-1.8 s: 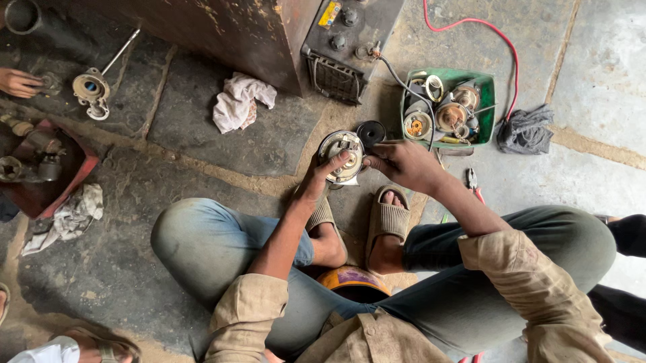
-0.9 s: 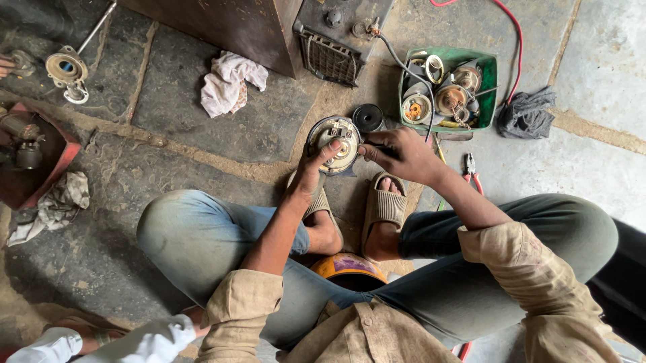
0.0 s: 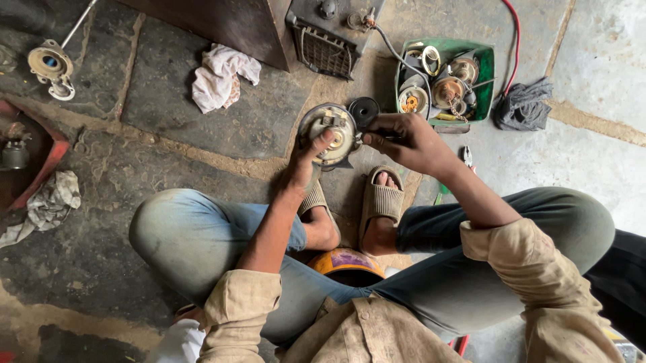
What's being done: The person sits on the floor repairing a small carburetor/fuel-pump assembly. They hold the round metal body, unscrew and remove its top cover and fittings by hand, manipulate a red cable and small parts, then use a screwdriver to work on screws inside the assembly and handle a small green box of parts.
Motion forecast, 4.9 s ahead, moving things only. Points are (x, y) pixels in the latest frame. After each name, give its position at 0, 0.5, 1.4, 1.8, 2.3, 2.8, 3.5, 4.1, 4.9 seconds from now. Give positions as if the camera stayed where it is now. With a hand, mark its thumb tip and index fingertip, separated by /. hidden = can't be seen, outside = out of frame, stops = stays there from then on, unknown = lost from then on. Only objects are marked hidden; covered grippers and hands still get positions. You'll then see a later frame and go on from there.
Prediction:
round metal horn assembly with black housing: (328, 134) (319, 137) (336, 141) (322, 145) (340, 148) (340, 156) (339, 152) (337, 149) (340, 146)
small metal wrench: (368, 136) (353, 140) (375, 136) (355, 139) (370, 129) (361, 138) (367, 136) (364, 134) (376, 133)
left hand: (326, 136)/(334, 126) (319, 136)/(323, 128) (338, 143)/(343, 132) (320, 146)/(320, 133) (355, 164)/(349, 126) (357, 176)/(352, 140) (354, 174)/(351, 134) (352, 171)/(348, 130) (358, 166)/(353, 127)
right hand: (365, 142)/(367, 141) (349, 140)/(355, 143) (366, 147)/(369, 140) (350, 149)/(355, 148) (372, 133)/(381, 129) (376, 151)/(370, 143) (382, 146)/(373, 138) (371, 140)/(372, 129) (368, 142)/(372, 130)

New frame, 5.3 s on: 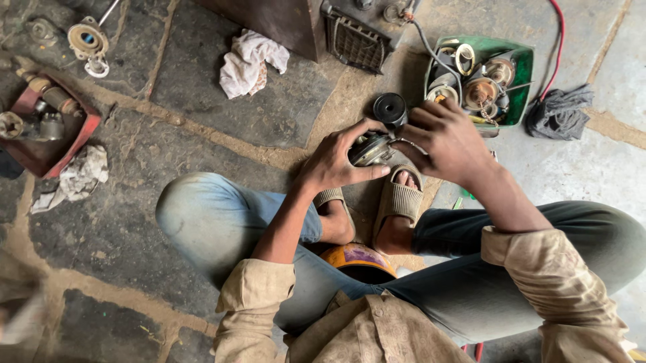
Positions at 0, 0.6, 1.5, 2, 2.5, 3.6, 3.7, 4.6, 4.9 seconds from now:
round metal horn assembly with black housing: (369, 149) (361, 144) (359, 142) (359, 139) (362, 146) stops
small metal wrench: (402, 141) (397, 131) (397, 128) (393, 129) stops
left hand: (385, 173)/(383, 133) (377, 167)/(375, 125) (374, 163)/(372, 122) (373, 159)/(371, 119) (375, 168)/(373, 126) (375, 164)/(371, 123) (376, 165)/(372, 122) (376, 172)/(373, 128) (373, 167)/(373, 126)
right hand: (397, 147)/(407, 137) (395, 139)/(399, 124) (395, 135)/(402, 122) (389, 132)/(397, 130) (402, 138)/(398, 124) (392, 137)/(392, 124) (394, 141)/(399, 129) (403, 147)/(399, 131) (387, 141)/(394, 128)

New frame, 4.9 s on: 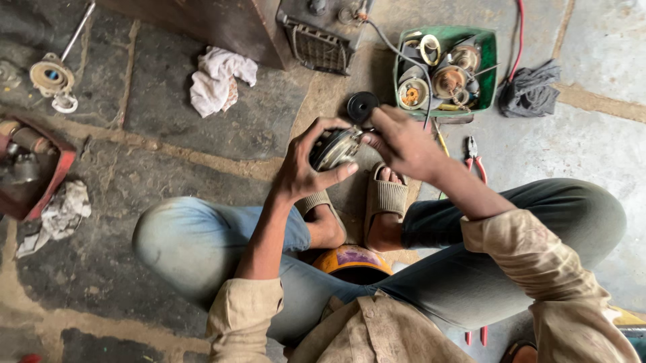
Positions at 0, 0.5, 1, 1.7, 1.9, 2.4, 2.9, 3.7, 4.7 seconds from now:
left hand: (351, 168)/(346, 128) (352, 176)/(348, 132) (356, 177)/(352, 137) (359, 174)/(349, 136) (360, 173)/(351, 130) (358, 164)/(347, 123) (363, 169)/(353, 130) stops
right hand: (363, 140)/(368, 127) (363, 143)/(362, 115) (376, 148)/(376, 139) (379, 149)/(382, 146) (368, 145)/(380, 135) (367, 137)/(370, 124) (366, 137)/(374, 123) (371, 141)/(378, 130) (371, 140)/(370, 134)

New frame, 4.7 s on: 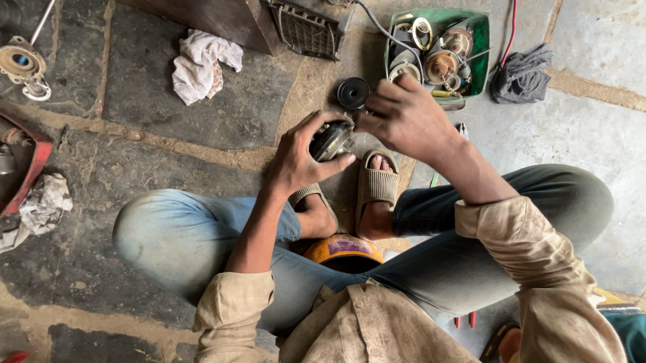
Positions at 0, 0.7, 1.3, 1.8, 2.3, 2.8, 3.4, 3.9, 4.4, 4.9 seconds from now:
round metal horn assembly with black housing: (331, 140) (328, 129) (332, 130) (315, 118) (318, 128) (303, 120) (333, 133) (326, 127) (323, 125) (322, 121)
small metal wrench: (355, 123) (357, 109) (359, 102) (352, 131) (352, 131) (324, 151) (359, 103) (360, 117) (356, 118) (353, 111)
left hand: (351, 159)/(341, 117) (339, 139)/(334, 105) (339, 142)/(332, 113) (312, 125)/(308, 108) (315, 124)/(306, 105) (297, 116)/(291, 89) (322, 130)/(338, 126) (320, 138)/(331, 124) (316, 135)/(327, 117) (316, 131)/(305, 91)
right hand: (362, 128)/(360, 121) (356, 118)/(362, 103) (355, 105)/(369, 109) (358, 133)/(355, 120) (353, 133)/(354, 124) (326, 160)/(322, 153) (358, 107)/(359, 109) (372, 130)/(368, 115) (356, 126)/(364, 119) (363, 117)/(364, 104)

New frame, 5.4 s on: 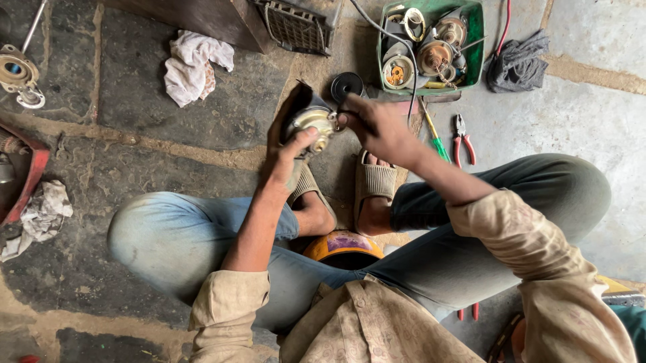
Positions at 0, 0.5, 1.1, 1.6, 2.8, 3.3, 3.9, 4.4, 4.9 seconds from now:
round metal horn assembly with black housing: (311, 122) (315, 128) (313, 128) (307, 125) (305, 125) (299, 122) (315, 128) (319, 130) (296, 121)
left hand: (311, 135)/(301, 91) (322, 136)/(312, 87) (320, 137)/(311, 89) (309, 133)/(300, 87) (308, 133)/(296, 85) (301, 129)/(285, 82) (324, 142)/(318, 93) (325, 145)/(322, 97) (299, 127)/(285, 77)
right hand: (338, 119)/(344, 119) (345, 132)/(343, 112) (353, 131)/(347, 111) (344, 124)/(355, 115) (340, 122)/(350, 119) (335, 123)/(343, 132) (351, 132)/(355, 115) (356, 133)/(348, 122) (331, 120)/(329, 125)

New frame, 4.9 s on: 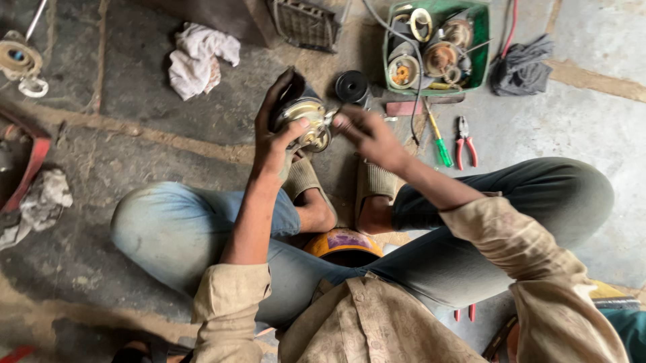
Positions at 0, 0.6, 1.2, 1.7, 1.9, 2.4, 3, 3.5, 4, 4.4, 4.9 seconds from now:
round metal horn assembly with black housing: (301, 117) (315, 125) (314, 122) (307, 119) (310, 122) (304, 115) (308, 118) stops
small metal wrench: (334, 116) (343, 120) (344, 119) (338, 117) (341, 116) (334, 113) (336, 114) (342, 110) (340, 108) (348, 104) (342, 108)
left hand: (304, 123)/(291, 72) (324, 139)/(320, 91) (317, 133)/(311, 83) (304, 128)/(297, 78) (314, 130)/(307, 80) (304, 126)/(288, 75) (311, 125)/(300, 76) (317, 125)/(304, 73) (316, 123)/(306, 73) (324, 120)/(310, 68) (318, 121)/(307, 70)
right hand: (335, 117)/(333, 122) (352, 130)/(354, 115) (347, 125)/(359, 116) (342, 119)/(354, 112) (347, 119)/(358, 109) (334, 118)/(345, 129) (338, 118)/(345, 127) (345, 113)/(359, 110) (341, 109)/(340, 125) (350, 108)/(357, 98) (339, 107)/(343, 125)

